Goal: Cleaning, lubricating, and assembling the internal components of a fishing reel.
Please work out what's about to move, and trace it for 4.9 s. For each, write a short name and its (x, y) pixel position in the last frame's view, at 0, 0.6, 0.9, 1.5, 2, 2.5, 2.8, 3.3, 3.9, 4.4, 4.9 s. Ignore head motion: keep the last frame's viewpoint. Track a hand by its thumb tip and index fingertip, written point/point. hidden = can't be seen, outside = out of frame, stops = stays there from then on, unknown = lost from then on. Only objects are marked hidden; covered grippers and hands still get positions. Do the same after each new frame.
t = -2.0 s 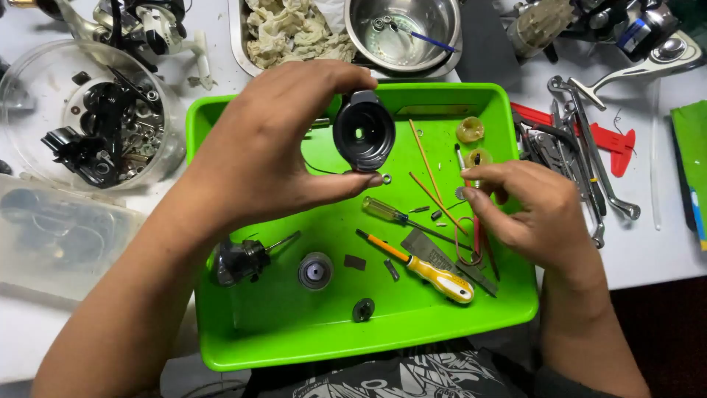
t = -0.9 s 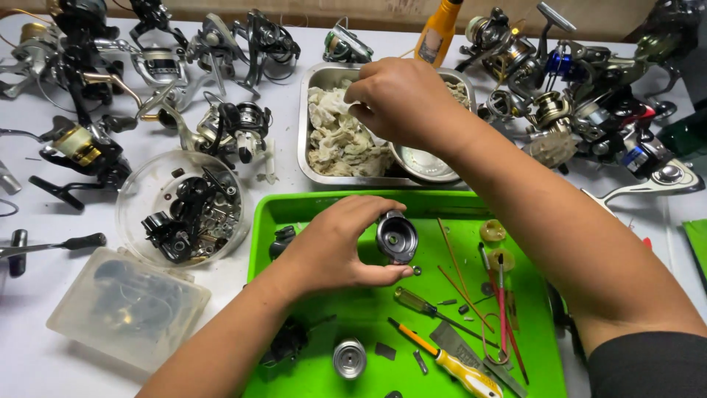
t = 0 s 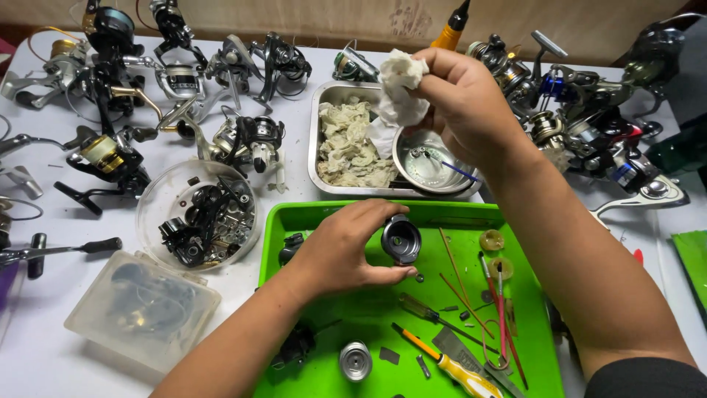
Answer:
black reel rotor with wire bail: (401, 240) (399, 237) (398, 236) (395, 234) (392, 236) (387, 231) (388, 232) (386, 229) (386, 221) stops
crumpled white tissue: (400, 91) (470, 198) (463, 199) (443, 211) (404, 224) (400, 224) (401, 223) (399, 235) (396, 231) (417, 240) (405, 255)
left hand: (413, 276)/(406, 212) (410, 266)/(410, 207) (408, 267)/(408, 206) (403, 265)/(403, 202) (401, 262)/(402, 202) (400, 255)/(396, 202) (402, 258)/(398, 204) (401, 254)/(393, 201) (391, 236)/(398, 194) (393, 231)/(395, 190) (389, 222)/(397, 187)
right hand: (402, 81)/(400, 78) (487, 164)/(458, 168) (465, 176)/(457, 151) (437, 199)/(432, 184) (414, 227)/(407, 227) (411, 225)/(404, 228) (410, 220)/(404, 225) (408, 234)/(404, 238) (405, 231)/(403, 235) (397, 237)/(396, 231) (401, 238)/(396, 235)

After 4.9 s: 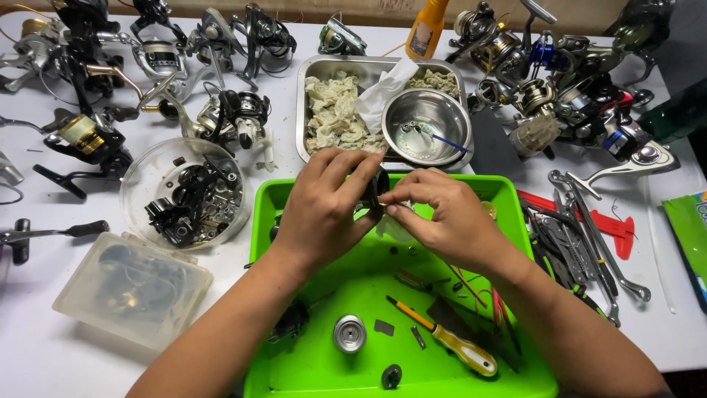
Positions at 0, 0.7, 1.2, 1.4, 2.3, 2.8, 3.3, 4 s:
black reel rotor with wire bail: (376, 189) (383, 187) (371, 176) (373, 186) (391, 213) (390, 216) (389, 216) (383, 220)
crumpled white tissue: (394, 224) (397, 229) (410, 201) (423, 174) (419, 211) (417, 222) (393, 189) hidden
left hand: (377, 193)/(383, 154) (382, 201)/(385, 152) (391, 207)/(367, 133) (388, 219)/(374, 143) (401, 239)/(400, 176) (396, 240)/(395, 183) (396, 237)/(398, 184) (389, 249)/(391, 195)
right hand: (389, 207)/(384, 205) (385, 199)/(398, 173) (418, 176)/(429, 145) (447, 150)/(442, 133) (405, 192)/(400, 187) (406, 191)/(398, 195) (404, 191)/(390, 199) (387, 219)/(372, 227)

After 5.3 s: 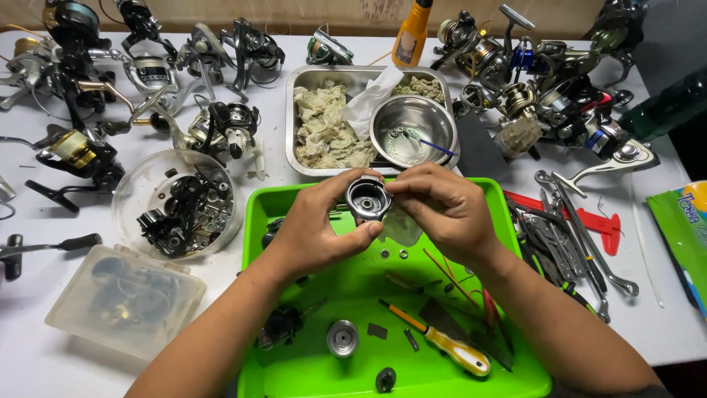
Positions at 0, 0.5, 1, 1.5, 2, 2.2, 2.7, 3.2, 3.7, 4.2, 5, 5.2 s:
black reel rotor with wire bail: (368, 199) (364, 189) (363, 183) (373, 202) (375, 203) (362, 191) (361, 205) (365, 222) (365, 222) (362, 213) (361, 193) (362, 193)
crumpled white tissue: (400, 224) (395, 225) (400, 223) (403, 226) (407, 221) (402, 222) (402, 231) (405, 238) (409, 241) (405, 240) (383, 237) (383, 236)
left hand: (380, 228)/(377, 171) (382, 219)/(370, 158) (384, 212)/(358, 149) (389, 234)/(375, 168) (392, 239)/(382, 168) (363, 203)/(372, 164) (347, 184)/(389, 204) (367, 196)/(391, 206) (360, 197)/(391, 228) (345, 186)/(391, 225) (364, 192)/(378, 184) (361, 193)/(376, 181)
right hand: (396, 196)/(391, 188) (391, 198)/(386, 194) (388, 202)/(387, 196) (394, 193)/(394, 187) (395, 186)/(391, 180) (400, 188)/(398, 179) (384, 199)/(385, 184) (375, 207)/(375, 187) (374, 216)/(376, 175) (377, 207)/(387, 199) (375, 198)/(373, 191) (376, 201)/(372, 199)

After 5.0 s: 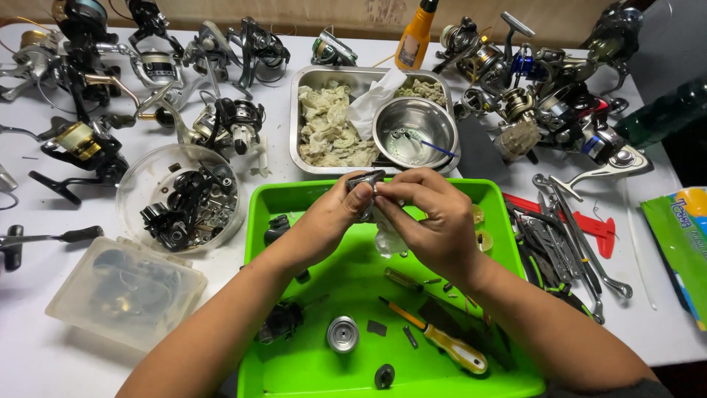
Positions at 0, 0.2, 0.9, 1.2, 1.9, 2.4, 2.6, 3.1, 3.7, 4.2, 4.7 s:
crumpled white tissue: (387, 232) (387, 231) (385, 228) (394, 229) (394, 224) (400, 193) (403, 196) (398, 189) (393, 196) (390, 173) (396, 174)
left hand: (368, 188)/(381, 182) (366, 190)/(380, 179) (360, 186)/(381, 186) (371, 197)/(379, 182) (373, 214)/(381, 167) (394, 231)/(380, 152) (396, 234)/(381, 154) (400, 243)/(381, 153) (392, 228)/(369, 147) (388, 214)/(373, 150) (397, 227)/(372, 151)
right hand: (380, 194)/(379, 187) (380, 197)/(377, 194) (381, 200)/(378, 198) (381, 202)/(385, 182) (394, 196)/(394, 189) (399, 194)/(394, 180) (400, 199)/(399, 186) (402, 191)/(392, 183) (387, 205)/(387, 199) (393, 178)/(389, 168) (394, 179)/(389, 169)

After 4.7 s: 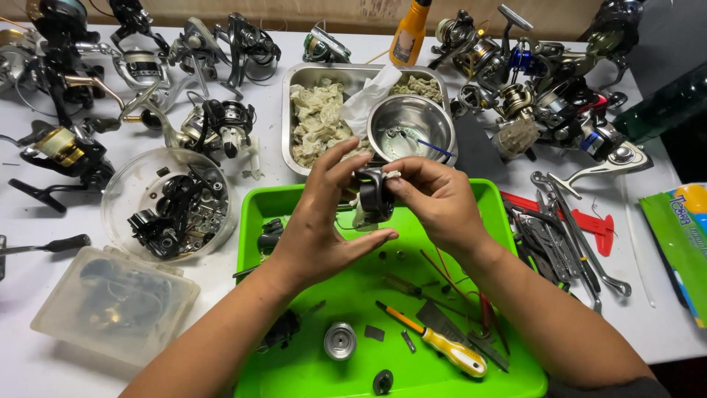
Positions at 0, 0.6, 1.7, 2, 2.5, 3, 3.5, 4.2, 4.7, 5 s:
black reel rotor with wire bail: (372, 196) (370, 183) (361, 183) (356, 186) (369, 195) (375, 198) (365, 202) (367, 204) (361, 191) (360, 193)
crumpled white tissue: (392, 177) (400, 171) (380, 153) (372, 155) (385, 156) (406, 208) (398, 215) (400, 227) (387, 233) (380, 239)
left hand: (393, 234)/(366, 157) (369, 204)/(357, 144) (368, 204)/(361, 147) (360, 197)/(349, 142) (380, 226)/(357, 146) (384, 234)/(365, 153) (377, 241)/(348, 140) (379, 231)/(363, 147) (382, 224)/(343, 139) (381, 225)/(343, 138)
right hand: (390, 183)/(384, 172) (399, 174)/(393, 161) (376, 212)/(369, 191) (367, 204)/(361, 198) (385, 188)/(381, 179) (397, 184)/(401, 173) (394, 192)/(384, 189) (393, 197)/(382, 189) (393, 195)/(387, 194) (387, 198)/(384, 198)

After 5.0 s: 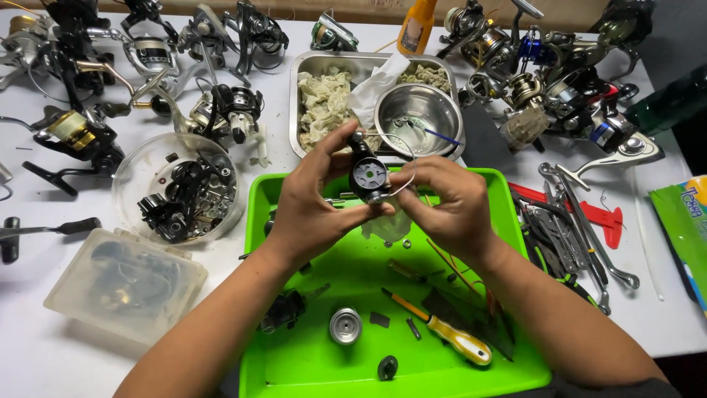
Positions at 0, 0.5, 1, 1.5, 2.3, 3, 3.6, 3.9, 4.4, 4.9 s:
black reel rotor with wire bail: (369, 177) (376, 181) (365, 174) (364, 183) (374, 202) (372, 196) (373, 195) (376, 206) (368, 182) (372, 179)
crumpled white tissue: (388, 223) (405, 209) (397, 222) (420, 188) (415, 205) (415, 224) (412, 201) (405, 237) (408, 225) (432, 181)
left hand: (389, 209)/(353, 121) (394, 217)/(367, 126) (389, 205)/(348, 115) (390, 211)/(366, 128) (387, 214)/(396, 153) (387, 220)/(389, 146) (381, 210)/(396, 156) (381, 210)/(404, 165) (380, 210)/(376, 134) (387, 218)/(359, 131)
right hand: (396, 183)/(393, 182) (402, 171)/(397, 165) (392, 191)/(390, 180) (419, 162)/(421, 144) (385, 197)/(385, 196) (395, 185)/(394, 187) (393, 191)/(396, 192) (389, 202)/(395, 204) (406, 186)/(405, 187) (445, 145)/(438, 133)

